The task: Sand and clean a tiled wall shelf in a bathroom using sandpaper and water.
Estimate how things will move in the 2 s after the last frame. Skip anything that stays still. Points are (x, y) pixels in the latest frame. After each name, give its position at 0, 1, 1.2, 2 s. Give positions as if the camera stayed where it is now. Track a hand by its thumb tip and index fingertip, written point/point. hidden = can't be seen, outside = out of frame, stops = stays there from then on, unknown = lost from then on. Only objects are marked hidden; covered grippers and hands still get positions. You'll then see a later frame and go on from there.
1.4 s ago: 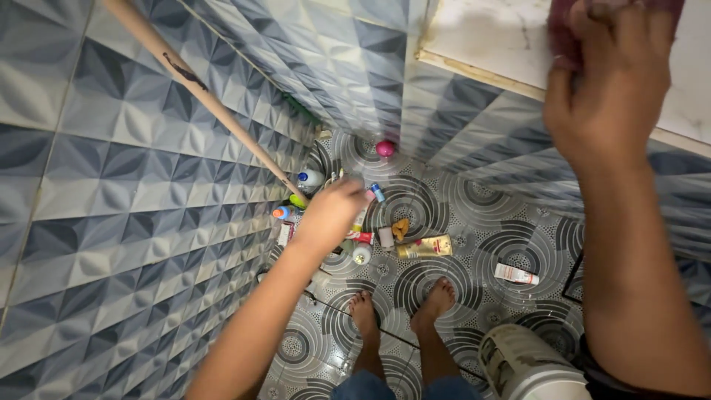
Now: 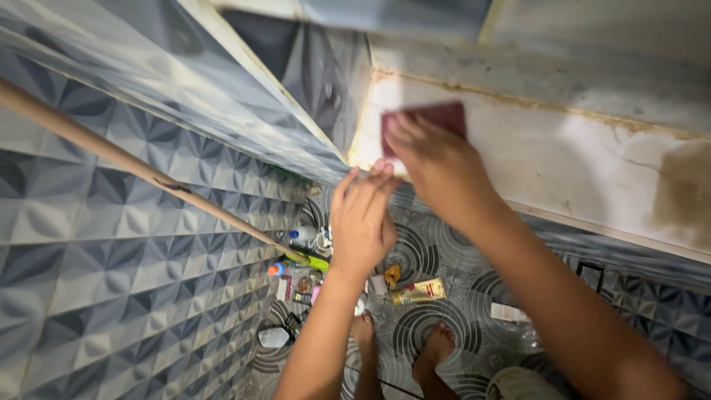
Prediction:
maroon abrasive pad: (424, 127) outside outside (402, 56)
left hand: (378, 206)/(393, 178) (419, 152)/(414, 107) (418, 147)/(413, 107) (422, 152)/(411, 141)
right hand: (407, 150)/(395, 128) (404, 55)/(370, 30) (411, 56)/(377, 36) (383, 82)/(362, 65)

